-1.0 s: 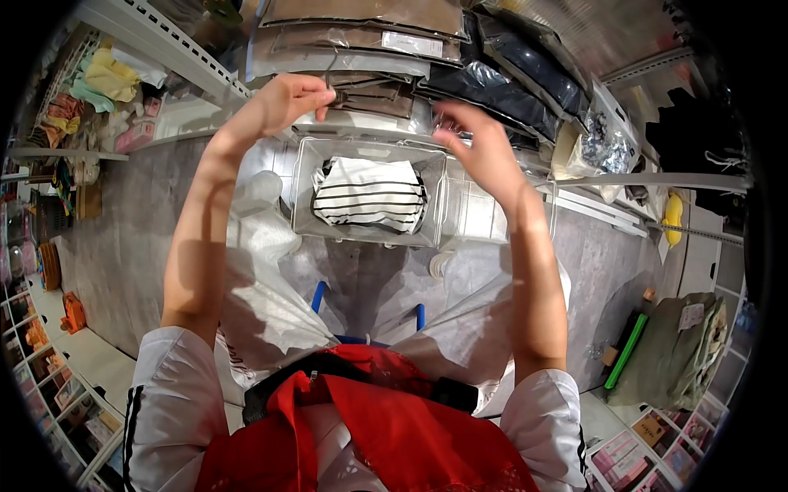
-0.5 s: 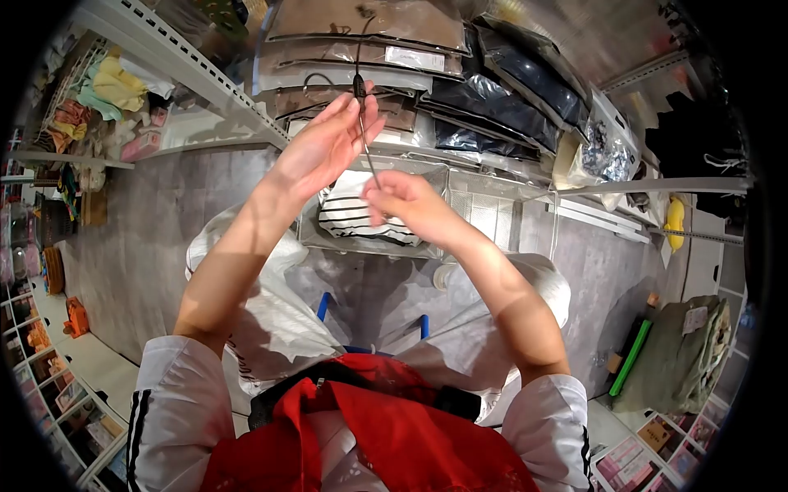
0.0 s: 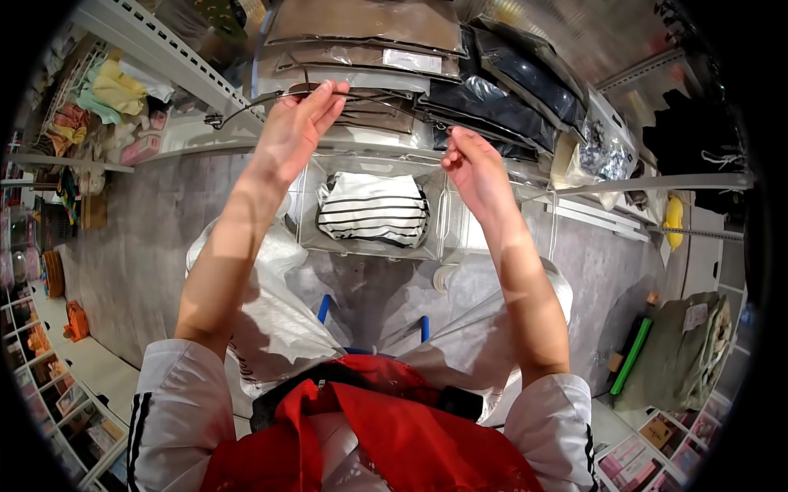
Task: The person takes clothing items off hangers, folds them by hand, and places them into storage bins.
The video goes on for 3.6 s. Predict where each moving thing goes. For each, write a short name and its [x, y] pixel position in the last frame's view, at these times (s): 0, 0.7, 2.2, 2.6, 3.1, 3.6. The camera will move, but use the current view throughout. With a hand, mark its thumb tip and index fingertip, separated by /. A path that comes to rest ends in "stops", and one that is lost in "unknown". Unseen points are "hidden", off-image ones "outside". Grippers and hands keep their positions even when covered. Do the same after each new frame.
black wire clip hanger: [308, 91] [321, 95] [330, 87] [330, 85] [366, 192] [337, 98]
left hand: [325, 85]/[333, 85] [341, 91]/[350, 90] [355, 85]/[352, 85] [356, 87]/[353, 90] [405, 177]/[420, 194] [305, 69]/[332, 79]
right hand: [457, 131]/[444, 131] [467, 123]/[460, 121] [437, 149]/[437, 142] [428, 147]/[427, 140] [432, 157]/[432, 137] [677, 81]/[671, 82]

